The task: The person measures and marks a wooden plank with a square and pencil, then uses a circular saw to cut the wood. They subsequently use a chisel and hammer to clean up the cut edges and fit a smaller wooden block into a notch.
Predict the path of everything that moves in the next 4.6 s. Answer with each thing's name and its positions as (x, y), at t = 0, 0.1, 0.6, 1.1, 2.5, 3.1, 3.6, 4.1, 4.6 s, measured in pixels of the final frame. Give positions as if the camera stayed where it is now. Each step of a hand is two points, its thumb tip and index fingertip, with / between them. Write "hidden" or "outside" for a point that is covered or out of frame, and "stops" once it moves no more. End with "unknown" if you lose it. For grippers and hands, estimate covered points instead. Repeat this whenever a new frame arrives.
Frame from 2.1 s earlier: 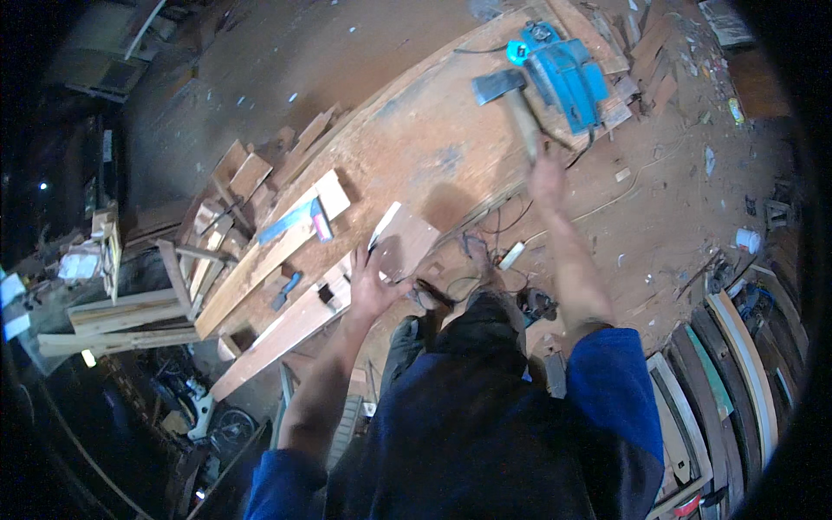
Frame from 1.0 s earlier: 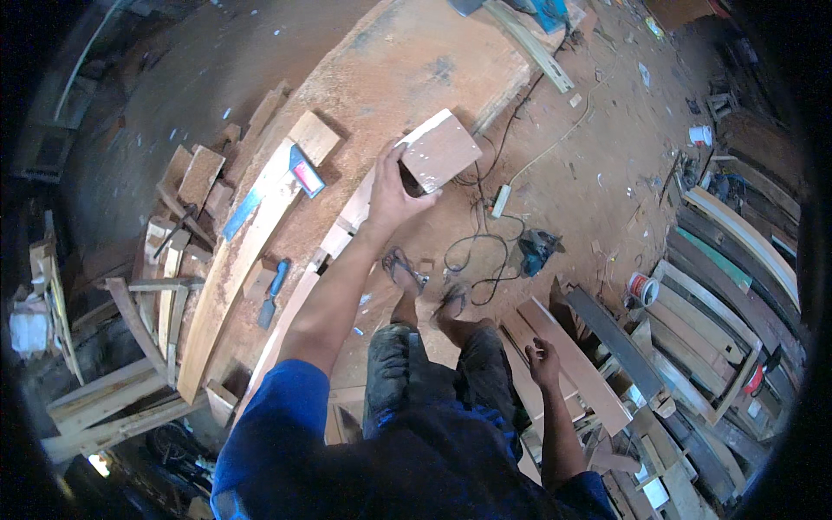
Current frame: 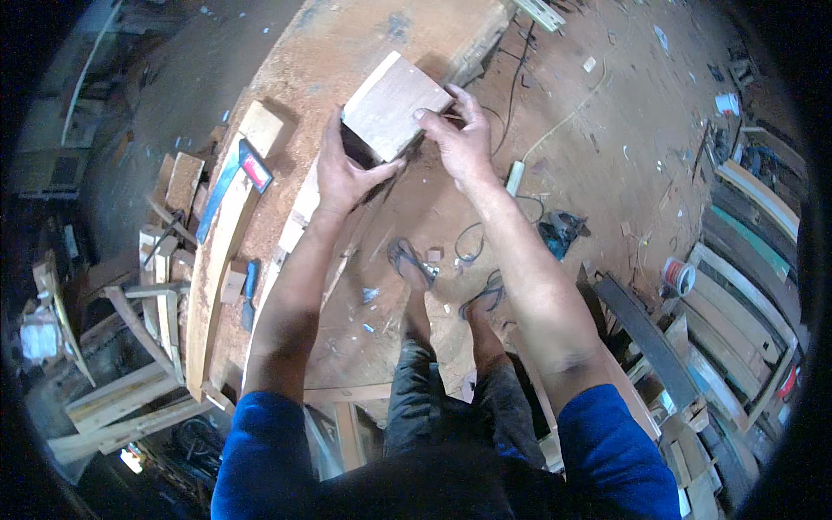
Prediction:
wooden block: (395, 108) (398, 110) (379, 124) (382, 121) (394, 103) (386, 104) (389, 103) (389, 97) (383, 97)
teal circular saw: (562, 231) (562, 231) (562, 231) (566, 228) (452, 219) (454, 207) (441, 213) (413, 224) (407, 216)
left hand: (401, 164)/(337, 107) (403, 165)/(344, 109) (382, 176)/(331, 121) (389, 171)/(326, 111) (401, 163)/(349, 104) (391, 150)/(351, 105) (400, 160)/(351, 104) stops
right hand: (419, 113)/(451, 88) (421, 117)/(448, 96) (437, 145)/(455, 123) (543, 234)/(545, 228) (475, 270)/(485, 243) (469, 261)/(484, 227) (458, 265)/(465, 228) (434, 258)/(431, 230) (429, 255)/(426, 220)

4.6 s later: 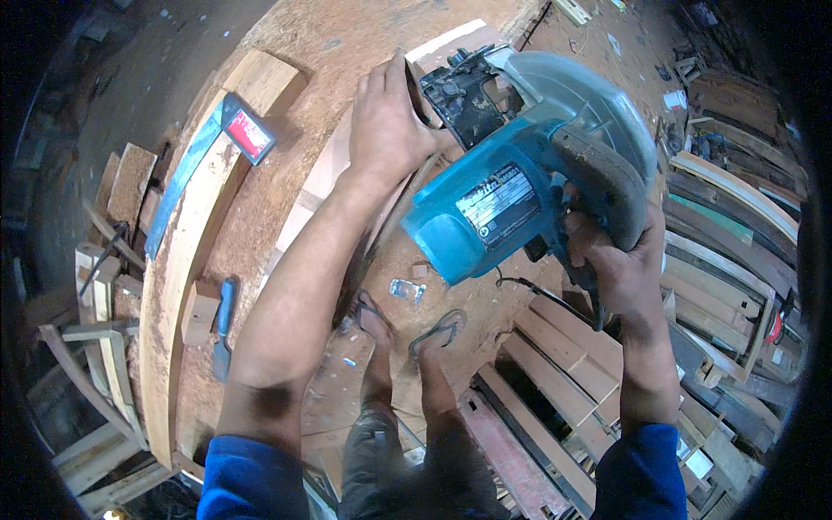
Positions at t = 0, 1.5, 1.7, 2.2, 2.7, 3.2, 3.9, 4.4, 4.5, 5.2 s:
teal circular saw: (536, 172) (546, 192) (544, 185) (543, 181) (543, 176) (542, 174) (540, 165) (539, 160) (538, 159) (534, 154)
left hand: (450, 133)/(398, 53) (429, 82)/(421, 62) (426, 73)/(410, 57) (425, 72)/(411, 53) (426, 70)/(411, 52) (425, 68)/(412, 53) (425, 59)/(418, 52) (410, 48)/(419, 55) stops
right hand: (573, 220)/(567, 174) (586, 254)/(586, 211) (589, 242)/(591, 194) (589, 240)/(589, 183) (588, 238)/(588, 179) (581, 237)/(581, 179) (587, 225)/(588, 165) (583, 231)/(593, 169) (582, 228)/(591, 165) (578, 212)/(583, 152)

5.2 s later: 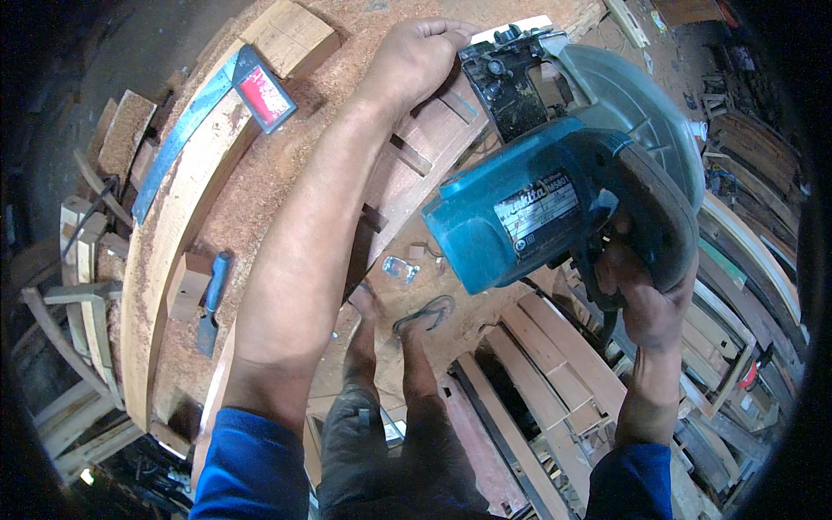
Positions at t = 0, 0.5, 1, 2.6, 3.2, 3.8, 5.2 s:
wooden block: (507, 31) (524, 24) hidden (513, 42) (506, 33) (539, 66) (524, 48)
teal circular saw: (569, 169) (567, 155) (563, 147) (584, 177) (575, 165) (566, 144) (552, 113)
left hand: (464, 34)/(476, 37) (458, 25)/(471, 40) (461, 26)/(465, 41) (464, 108)/(458, 48) (463, 108)/(452, 46) (463, 100)/(451, 57) (484, 108)/(457, 64)
right hand: (615, 254)/(633, 194) (611, 251)/(628, 183) (612, 235)/(622, 180) (642, 270)/(653, 209) (630, 249)/(634, 203) (628, 226)/(630, 175) (619, 202)/(625, 131)

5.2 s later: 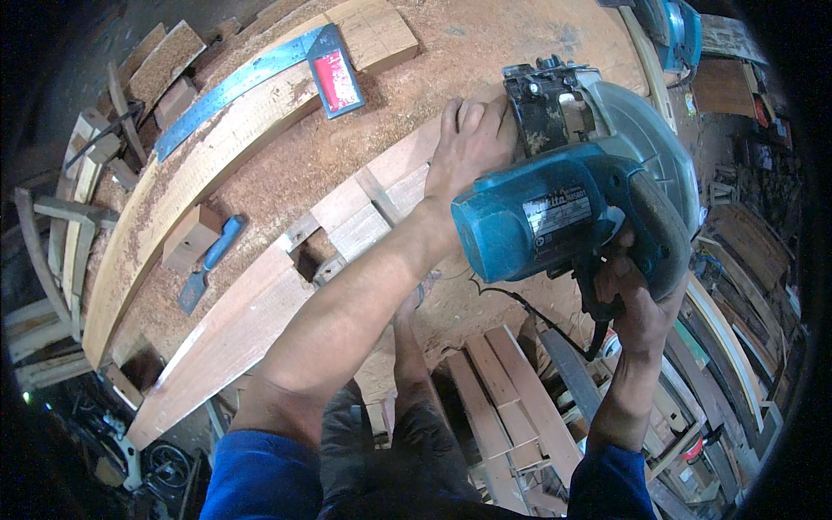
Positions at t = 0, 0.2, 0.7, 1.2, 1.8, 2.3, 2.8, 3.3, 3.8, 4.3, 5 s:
wooden block: (572, 114) (571, 111) (572, 106) hidden hidden hidden (585, 122) (591, 140) (588, 100) (608, 217) (299, 302)
wooden offcut with white edge: hidden hidden hidden hidden hidden hidden (509, 91) (509, 27) stops
teal circular saw: (582, 182) (583, 179) (583, 171) (581, 160) (576, 147) (557, 102) (596, 351) (542, 319) (523, 280) (512, 267) (512, 267)
left hand: (523, 157)/(513, 111) (525, 157)/(513, 110) (524, 165)/(517, 118) (521, 169)/(520, 125) (529, 187)/(530, 133) (538, 185)/(531, 110) (504, 150)/(446, 60) (548, 138)/(590, 96) (577, 102)/(568, 77) (590, 174)/(562, 181) (264, 313)/(253, 298)
right hand: (615, 269)/(636, 213) (620, 266)/(636, 208) (621, 256)/(629, 202) (620, 239)/(626, 192) (623, 204)/(624, 173) (608, 149)/(604, 123) (607, 397)/(619, 381) (557, 334)/(560, 330) (499, 277)/(504, 272) (540, 291)/(549, 258) (360, 307)/(338, 255)

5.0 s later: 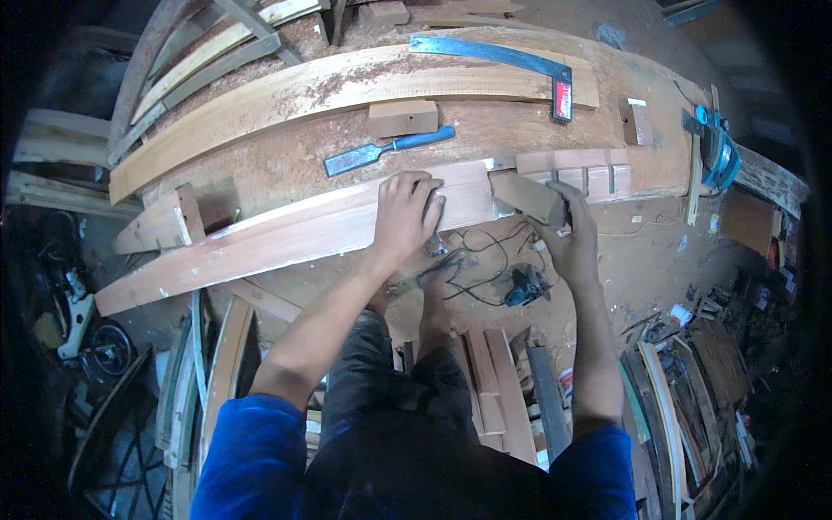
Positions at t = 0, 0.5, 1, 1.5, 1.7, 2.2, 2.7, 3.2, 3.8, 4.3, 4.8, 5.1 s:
wooden-handled hatchet: (694, 153) (694, 153) (694, 153) (694, 153) (694, 153) (683, 145) (686, 154) (556, 175) (587, 180) (578, 191) (573, 213) (573, 211)
wooden block: (526, 198) (511, 188) (517, 188) (488, 190) (490, 188) (493, 184) (503, 182) (503, 176) (512, 181) (514, 183) (505, 196) (509, 192)
left hand: (440, 202)/(439, 187) (439, 202)/(437, 190) (514, 211)/(510, 163) (488, 205)/(471, 173) (493, 201)/(474, 170) (494, 202)/(479, 168) (493, 198)/(482, 170) (497, 189)/(489, 155) (505, 195)/(498, 161) (499, 196)/(495, 163) (516, 216)/(487, 180) (495, 209)/(493, 174)
right hand: (537, 222)/(551, 186) (531, 212)/(525, 175) (529, 202)/(532, 155) (616, 255)/(619, 246) (649, 237)/(658, 223) (678, 185)/(695, 183) (676, 191)/(668, 185) (587, 216)/(590, 189) (607, 224)/(609, 204) (594, 228)/(596, 211) (591, 247)/(594, 227) (592, 252)/(595, 232)

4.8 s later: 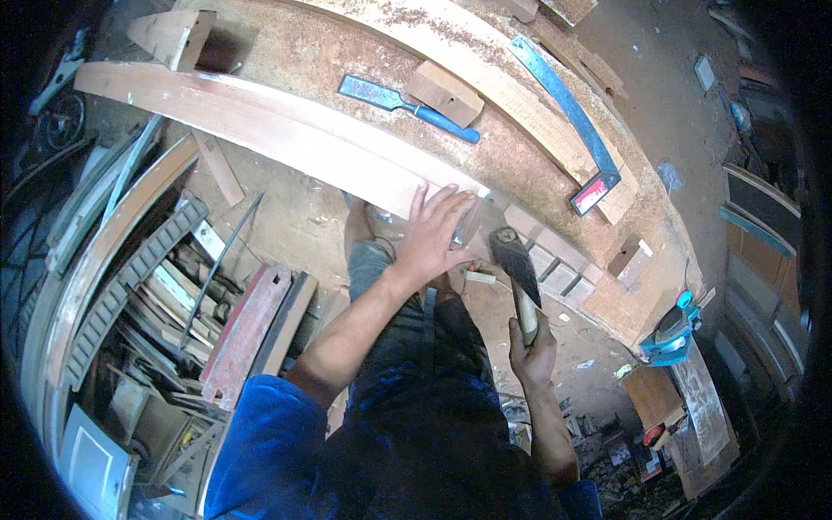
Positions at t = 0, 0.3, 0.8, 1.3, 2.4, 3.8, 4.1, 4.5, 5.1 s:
wooden-handled hatchet: (520, 286) (524, 286) (496, 277) (516, 289) (658, 299) (697, 389) stops
wooden block: (476, 229) (480, 228) (473, 213) (468, 197) (478, 231) (678, 340) (696, 315) (726, 344) (694, 358)
blue electric planer: (672, 334) (672, 334) (672, 334) (672, 334) (672, 334) (670, 348) (682, 380) (690, 373) (691, 359)
left hand: (472, 249)/(471, 202) (458, 230)/(481, 201) (461, 223)/(475, 200) (457, 219)/(471, 192) (482, 259)/(488, 204) (666, 365)/(681, 311) (695, 334)/(689, 294) (720, 361)/(722, 321) (688, 370)/(690, 341)
right hand: (513, 322)/(528, 309) (511, 328)/(526, 314) (485, 326)/(506, 305) (492, 317)/(513, 296) (627, 307)/(630, 307) (675, 343)/(678, 339) (677, 386)/(678, 381) (672, 389)/(665, 391) (678, 373)/(684, 361)

